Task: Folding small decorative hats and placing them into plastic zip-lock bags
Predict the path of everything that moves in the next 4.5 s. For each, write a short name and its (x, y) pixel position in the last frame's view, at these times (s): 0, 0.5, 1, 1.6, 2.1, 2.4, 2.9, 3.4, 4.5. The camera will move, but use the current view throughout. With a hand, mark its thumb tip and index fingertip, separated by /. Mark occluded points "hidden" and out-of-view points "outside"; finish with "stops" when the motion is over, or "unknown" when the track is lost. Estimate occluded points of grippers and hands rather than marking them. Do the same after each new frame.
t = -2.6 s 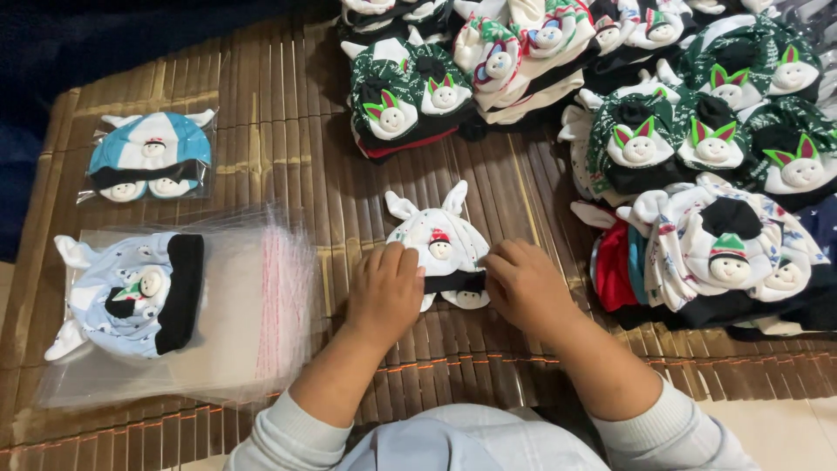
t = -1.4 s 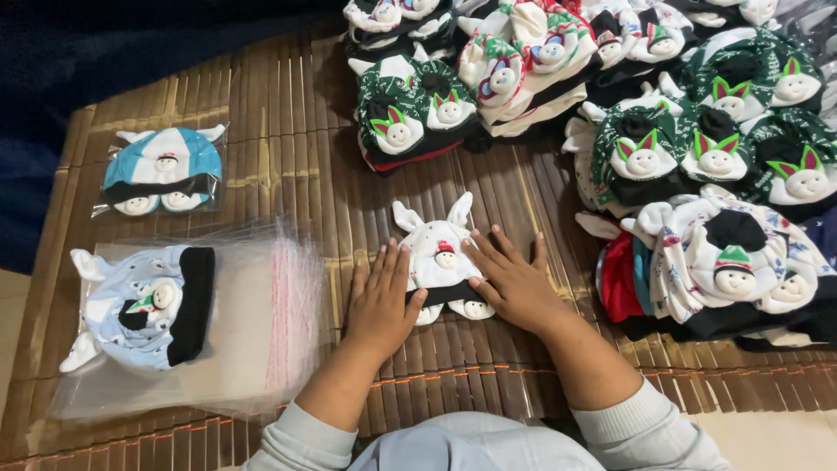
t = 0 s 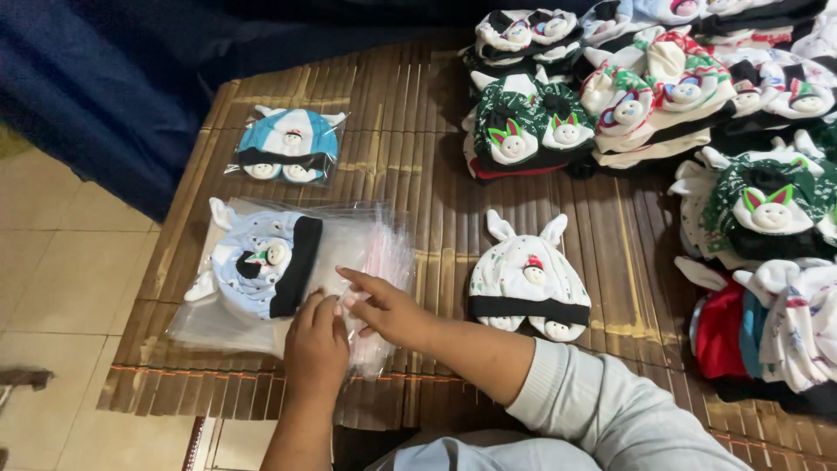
white patterned hat with ears and black brim: (528, 281) (528, 281) (528, 281) (528, 281) (528, 281) (528, 281) (528, 281) (525, 278) (581, 282)
clear plastic bag: hidden (308, 292) (315, 292) (370, 297) (444, 320) (449, 320) (468, 320) (452, 319) (471, 278)
light blue hat with ears and black brim: (264, 264) (264, 264) (269, 260) (289, 249) (250, 259) (250, 261) (259, 257) stops
left hand: (336, 318)/(333, 299) (329, 315)/(326, 300) (339, 306)/(320, 280) (364, 266)/(330, 265) (321, 250)/(289, 260) (325, 259)/(295, 256) (438, 301)/(394, 268) (448, 311)/(423, 268) (484, 327)/(496, 280)
right hand: (352, 305)/(341, 271) (341, 292)/(343, 256) (364, 274)/(356, 276) (443, 280)/(433, 285) (520, 291)/(503, 292) (531, 302)/(514, 301) (543, 309)/(537, 307) (555, 294)/(588, 287) (601, 288)/(621, 258)

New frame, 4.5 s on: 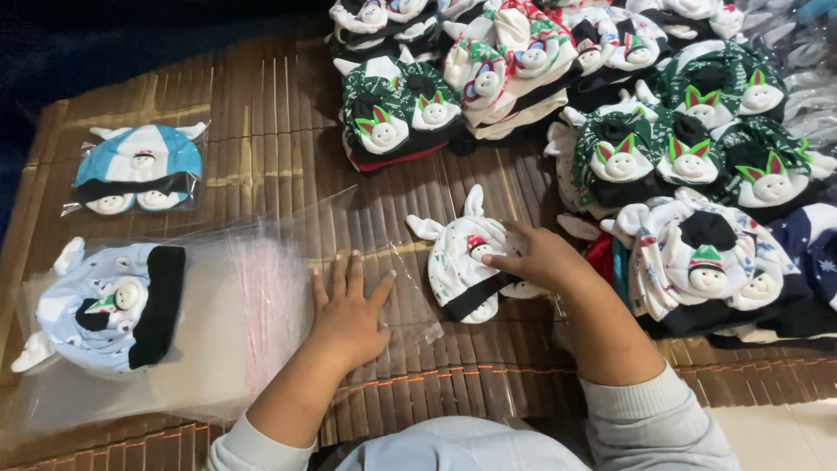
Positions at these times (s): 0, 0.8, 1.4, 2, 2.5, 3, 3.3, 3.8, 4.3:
white patterned hat with ears and black brim: (473, 259) (454, 254) (449, 249) (453, 245) (475, 243) (501, 242) (482, 291) (472, 339) (460, 328)
clear plastic bag: (356, 281) (359, 275) (359, 275) (353, 275) (363, 270) (377, 260) (376, 252) (383, 251) (377, 258)
left hand: (383, 325)/(390, 276) (438, 305)/(443, 286) (440, 291)/(433, 299) (405, 360)/(390, 330) (390, 366)/(380, 338) (382, 338)/(388, 315) (389, 297)/(387, 285) (401, 299)/(399, 277) (406, 307)/(414, 287)
right hand: (487, 262)/(504, 229) (473, 272)/(458, 242) (445, 317)/(439, 282) (465, 298)/(461, 266) (494, 285)/(498, 251) (525, 283)/(534, 247) (527, 340)/(525, 294) (522, 369)/(509, 326) (501, 358)/(492, 318)

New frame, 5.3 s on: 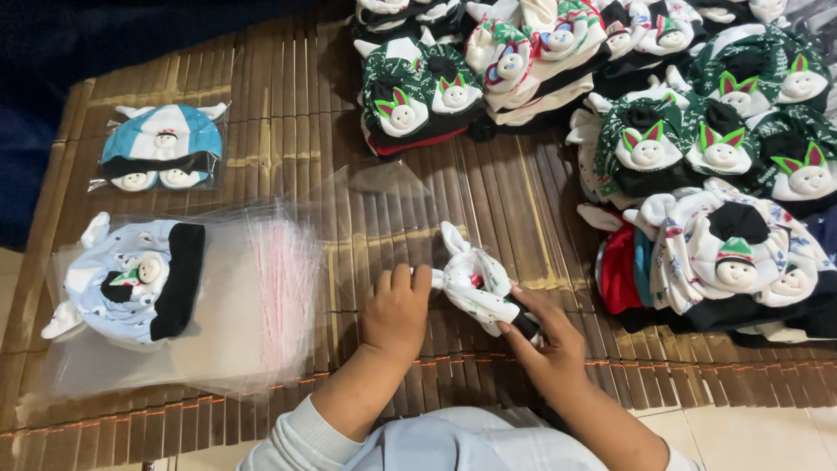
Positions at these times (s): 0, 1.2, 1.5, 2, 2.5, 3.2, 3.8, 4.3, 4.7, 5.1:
white patterned hat with ears and black brim: (479, 285) (428, 246) (412, 234) (420, 244) (417, 243) (402, 232) (402, 232) (403, 230) (404, 229) (422, 251)
clear plastic bag: (392, 242) (426, 252) (419, 244) (423, 247) (420, 246) (416, 246) (418, 250) (420, 249) (417, 252) (426, 275)
left hand: (417, 284)/(418, 275) (486, 298)/(484, 263) (488, 304)/(484, 266) (480, 298)/(476, 263) (482, 309)/(488, 273) (475, 307)/(480, 269) (380, 294)/(347, 260) (369, 288)/(336, 251) (360, 288)/(335, 250) (362, 279)/(352, 245)
right hand: (503, 329)/(517, 290) (450, 288)/(455, 254) (418, 276)/(441, 234) (450, 296)/(453, 253) (430, 299)/(419, 261) (407, 288)/(397, 250) (494, 342)/(475, 311) (494, 226)/(495, 232) (491, 239)/(490, 242) (499, 276)/(507, 269)

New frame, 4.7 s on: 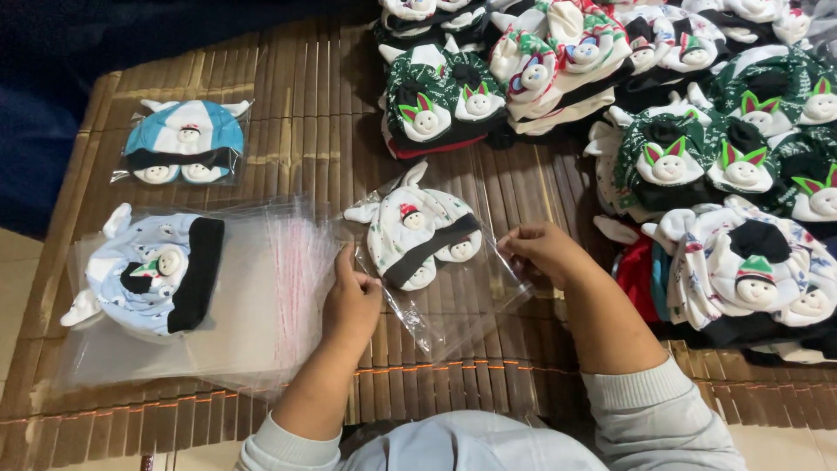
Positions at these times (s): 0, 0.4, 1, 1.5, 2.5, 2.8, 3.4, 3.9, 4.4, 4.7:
white patterned hat with ears and black brim: (420, 232) (437, 255) (432, 246) (432, 246) (440, 257) stops
clear plastic bag: (432, 255) (440, 278) (437, 279) (437, 279) (443, 281) (443, 277) (446, 281) stops
left hand: (374, 287)/(350, 249) (376, 279)/(368, 244) (429, 255)/(417, 209) (428, 256)/(418, 208) (379, 316)/(364, 287) (374, 315)/(366, 281) (383, 318)/(378, 303) (388, 315)/(375, 298) (392, 322)/(388, 313) (387, 320)/(382, 309)
right hand: (507, 247)/(505, 250) (512, 283)/(521, 277) (434, 248)/(436, 205) (433, 248)/(435, 205) (511, 293)/(509, 283) (510, 295)/(508, 287) (513, 305)/(513, 301) stops

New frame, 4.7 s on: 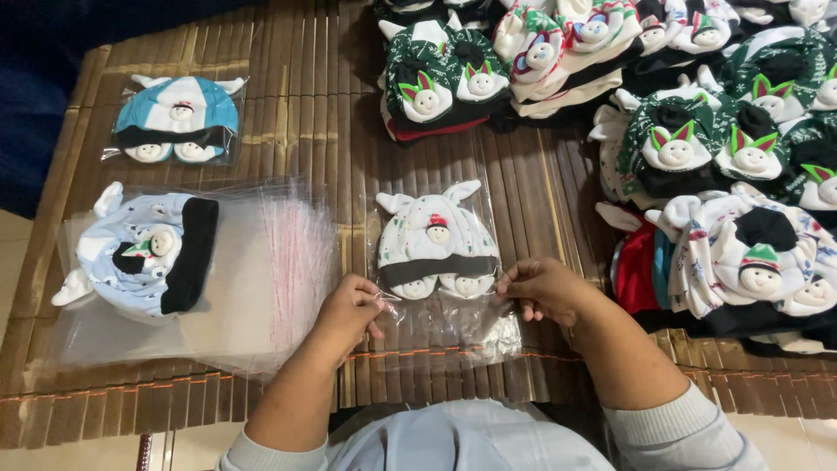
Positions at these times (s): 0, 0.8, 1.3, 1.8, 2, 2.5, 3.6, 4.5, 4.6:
white patterned hat with ears and black brim: (437, 242) (438, 242) (440, 229) (446, 223) stops
clear plastic bag: (439, 267) (439, 260) (440, 234) (446, 226) stops
left hand: (379, 304)/(375, 292) (374, 303)/(355, 268) (370, 276)/(352, 235) (381, 275)/(382, 260) (381, 278)/(384, 262) (380, 278)/(372, 252) (379, 275)/(372, 256) (445, 225)/(441, 185) (445, 225)/(441, 186)
right hand: (502, 291)/(503, 288) (506, 291)/(504, 285) (519, 268)/(519, 258) (518, 266)/(518, 261) (518, 274)/(518, 274) (512, 277)/(513, 274) (517, 281)/(524, 275) (450, 225)/(456, 189) (451, 225)/(455, 190)

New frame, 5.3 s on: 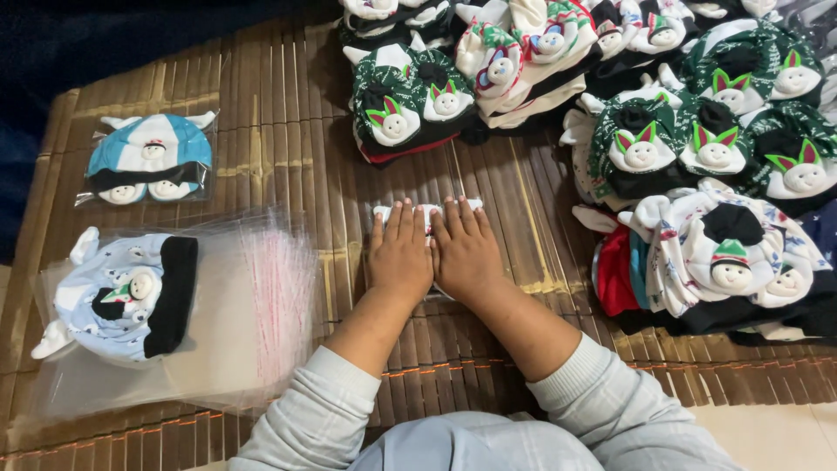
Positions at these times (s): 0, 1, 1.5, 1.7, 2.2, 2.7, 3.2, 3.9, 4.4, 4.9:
white patterned hat with ears and black brim: (432, 246) (432, 246) (432, 246) (432, 246) (424, 252) (424, 246) (421, 261) (169, 153) (167, 166) (161, 164)
clear plastic bag: (432, 247) (432, 247) (432, 247) (432, 247) (424, 254) (425, 246) (421, 261) (165, 154) (165, 167) (161, 165)
left hand: (427, 245)/(419, 208) (426, 246)/(417, 209) (426, 245)/(416, 206) (426, 245)/(416, 208) (376, 224)/(376, 195) (368, 262)/(368, 268) (387, 261)/(377, 246) (115, 157)/(107, 141) (105, 172)/(93, 154) (93, 167)/(73, 146)
right hand: (432, 243)/(434, 212) (433, 246)/(434, 213) (432, 247)/(436, 209) (431, 246)/(435, 210) (445, 237)/(444, 199) (424, 298)/(414, 252) (426, 322)/(415, 274) (435, 312)/(436, 265) stops

